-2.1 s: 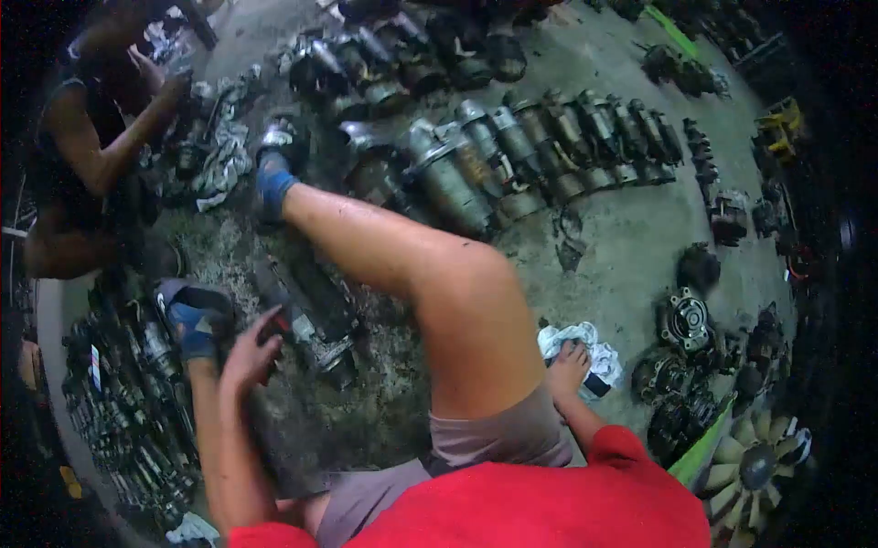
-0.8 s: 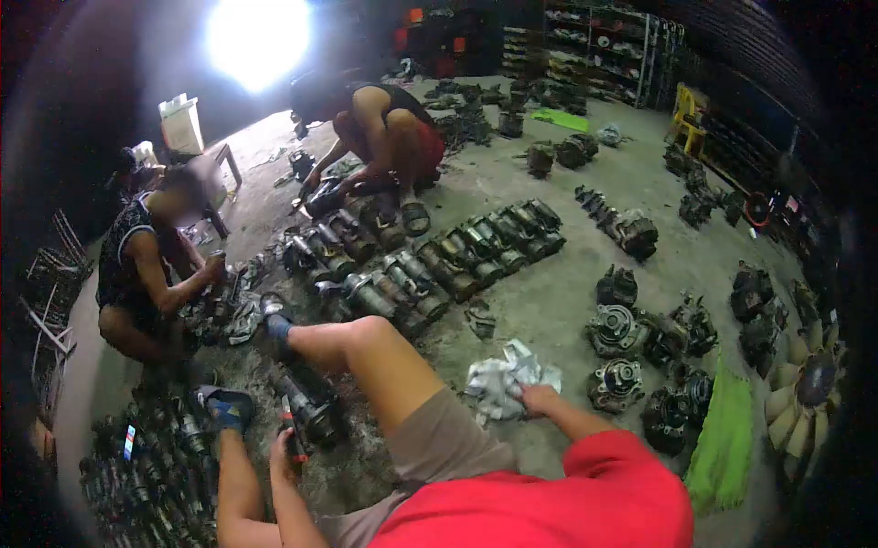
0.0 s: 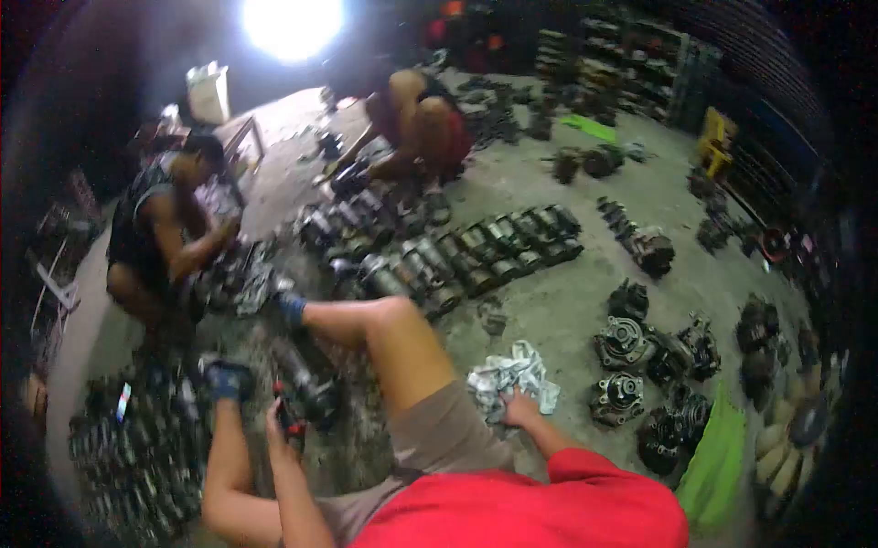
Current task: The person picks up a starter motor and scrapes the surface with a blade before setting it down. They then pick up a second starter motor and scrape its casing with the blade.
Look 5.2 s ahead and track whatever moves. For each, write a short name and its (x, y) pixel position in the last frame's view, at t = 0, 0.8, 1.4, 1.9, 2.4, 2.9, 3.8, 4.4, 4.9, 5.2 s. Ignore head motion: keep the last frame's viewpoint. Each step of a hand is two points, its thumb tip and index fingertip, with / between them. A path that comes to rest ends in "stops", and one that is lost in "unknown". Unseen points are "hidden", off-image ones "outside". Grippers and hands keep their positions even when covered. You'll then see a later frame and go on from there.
red and black utility knife: (285, 414) (265, 390) (256, 364) stops
crumpled white rag: (512, 381) (494, 363) stops
left hand: (278, 399)/(286, 398) (262, 375)/(259, 377) (268, 342)/(265, 343) stops
right hand: (500, 419)/(504, 394) (288, 382)/(294, 360) (290, 377)/(293, 352) stops

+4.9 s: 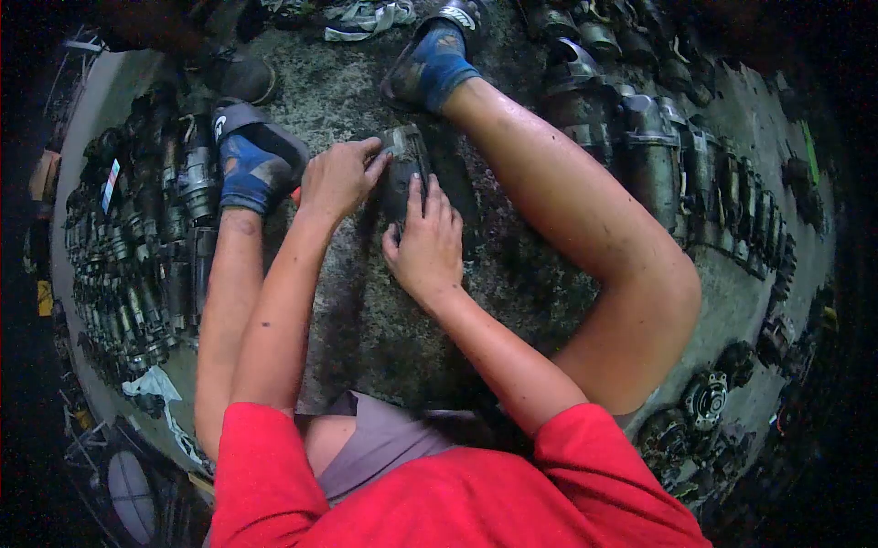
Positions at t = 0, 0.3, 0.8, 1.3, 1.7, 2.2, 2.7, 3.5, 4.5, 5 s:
dark metal starter motor: (407, 179) (407, 180) (430, 196) (426, 182) (411, 177) (414, 177) (410, 178) hidden (404, 186) (401, 210)
red and black utility knife: (331, 177) (333, 166) (351, 154) (336, 160) (332, 162) (334, 157) (331, 154) (339, 168) (352, 193) (353, 226)
left hand: (383, 150)/(375, 139) (382, 142)/(372, 130) (369, 146)/(357, 131) (390, 142)/(380, 132) (388, 135)/(377, 125) (391, 142)/(381, 137) (391, 146)/(381, 136) (385, 135)/(370, 126) (363, 165)/(335, 141) (354, 238)/(339, 206)

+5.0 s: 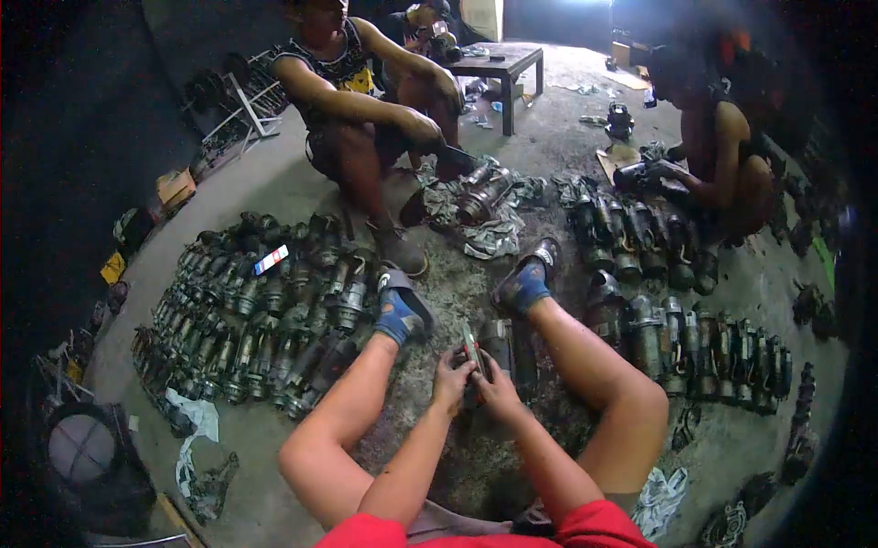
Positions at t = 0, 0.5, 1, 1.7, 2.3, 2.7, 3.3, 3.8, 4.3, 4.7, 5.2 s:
red and black utility knife: (473, 356) (522, 355) (510, 346) (505, 347) (505, 349) (505, 348) (504, 346) (509, 354) (472, 355) (455, 328) (454, 323)
left hand: (473, 362)/(468, 346) (510, 382)/(486, 358) (509, 389)/(493, 362) (508, 388)/(493, 361) (500, 388)/(492, 363) (497, 390)/(491, 364) (497, 388)/(487, 364) (495, 387)/(485, 365) (474, 343)/(464, 339) (485, 322)/(481, 313) (487, 322)/(485, 314)
right hand: (473, 372)/(481, 350) (521, 366)/(536, 351) (508, 348)/(517, 329) (505, 351)/(513, 333) (505, 352)/(515, 335) (507, 349)/(513, 334) (505, 349)/(512, 333) (505, 357)/(509, 338) (480, 383)/(491, 356) (488, 372)/(501, 345) (488, 371)/(501, 345)

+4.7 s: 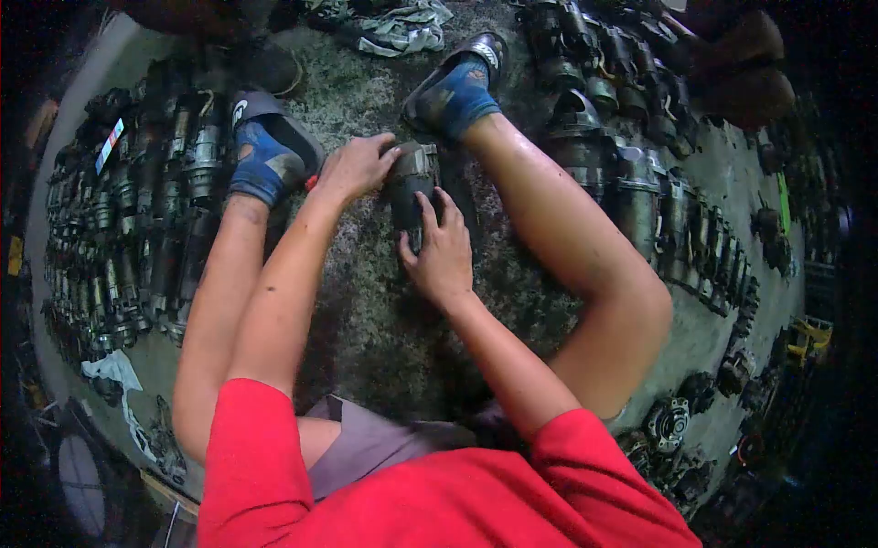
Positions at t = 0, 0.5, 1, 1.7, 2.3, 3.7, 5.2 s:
red and black utility knife: (348, 167) (345, 159) (342, 172) (340, 176) (346, 166) (343, 181) (360, 218)
left hand: (397, 153)/(388, 138) (400, 152)/(395, 138) (397, 160)/(393, 148) (395, 168)/(392, 156) (395, 151)/(389, 140) (398, 170)/(392, 154) (395, 204)/(390, 177)

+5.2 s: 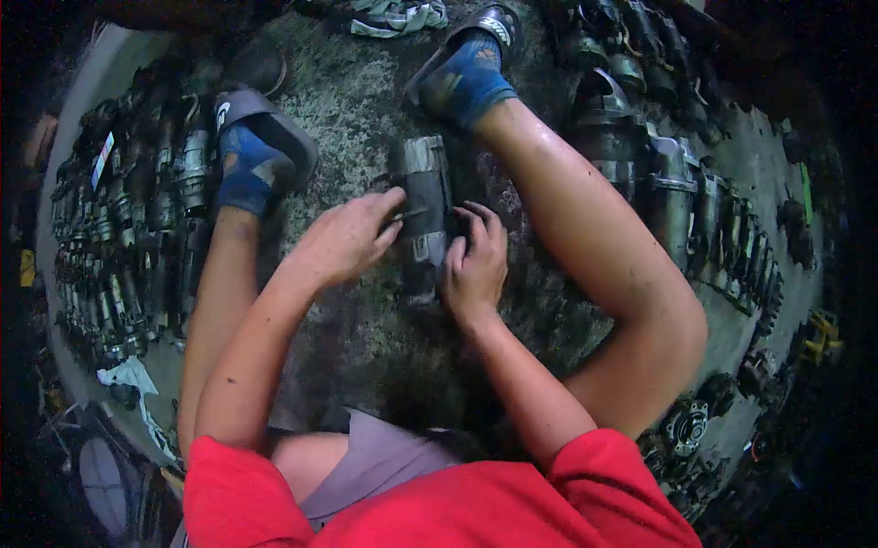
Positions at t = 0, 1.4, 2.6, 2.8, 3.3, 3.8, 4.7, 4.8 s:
dark metal starter motor: (429, 216) (422, 230) (425, 237) stops
red and black utility knife: (354, 230) (356, 265) (351, 274) (351, 279) (346, 265) (348, 262) (392, 295) (392, 297)
left hand: (393, 213)/(388, 180) (393, 253)/(390, 233) (394, 265)/(390, 244) (397, 265)/(395, 244) (395, 256)/(392, 236) (394, 252)/(391, 230) (422, 322)/(393, 266) (425, 326)/(392, 271)
right hand: (461, 238)/(463, 212) (460, 228)/(467, 209) (473, 228)/(488, 204) (474, 227)/(494, 202) (472, 229)/(491, 203) (470, 230)/(483, 205) (499, 251)/(512, 239) (489, 259)/(501, 251)

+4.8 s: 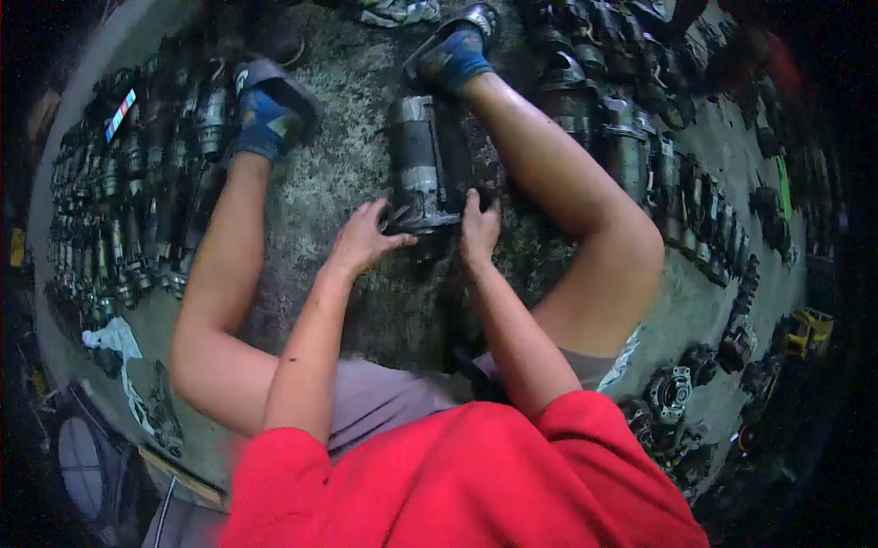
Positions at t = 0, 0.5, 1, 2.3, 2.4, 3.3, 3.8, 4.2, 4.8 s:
dark metal starter motor: (420, 171) (422, 170) (436, 223) (445, 248) (445, 250) (436, 250) stops
red and black utility knife: (386, 221) (380, 230) (412, 299) (371, 301) (366, 315) (403, 289) (406, 282) (409, 268) (411, 266)
left hand: (413, 243)/(386, 201) (418, 241)/(380, 213) (432, 297)/(425, 291) (347, 271)/(357, 276) (347, 273)/(360, 278) (398, 300)/(405, 275) (404, 297)/(413, 266) (408, 283)/(421, 253) (409, 286)/(422, 251)
right hand: (469, 188)/(480, 190) (450, 192)/(448, 198) (440, 236)/(490, 209) (532, 206)/(505, 208) (530, 221)/(509, 220) (497, 293)/(494, 284) (491, 302)/(489, 290) stops

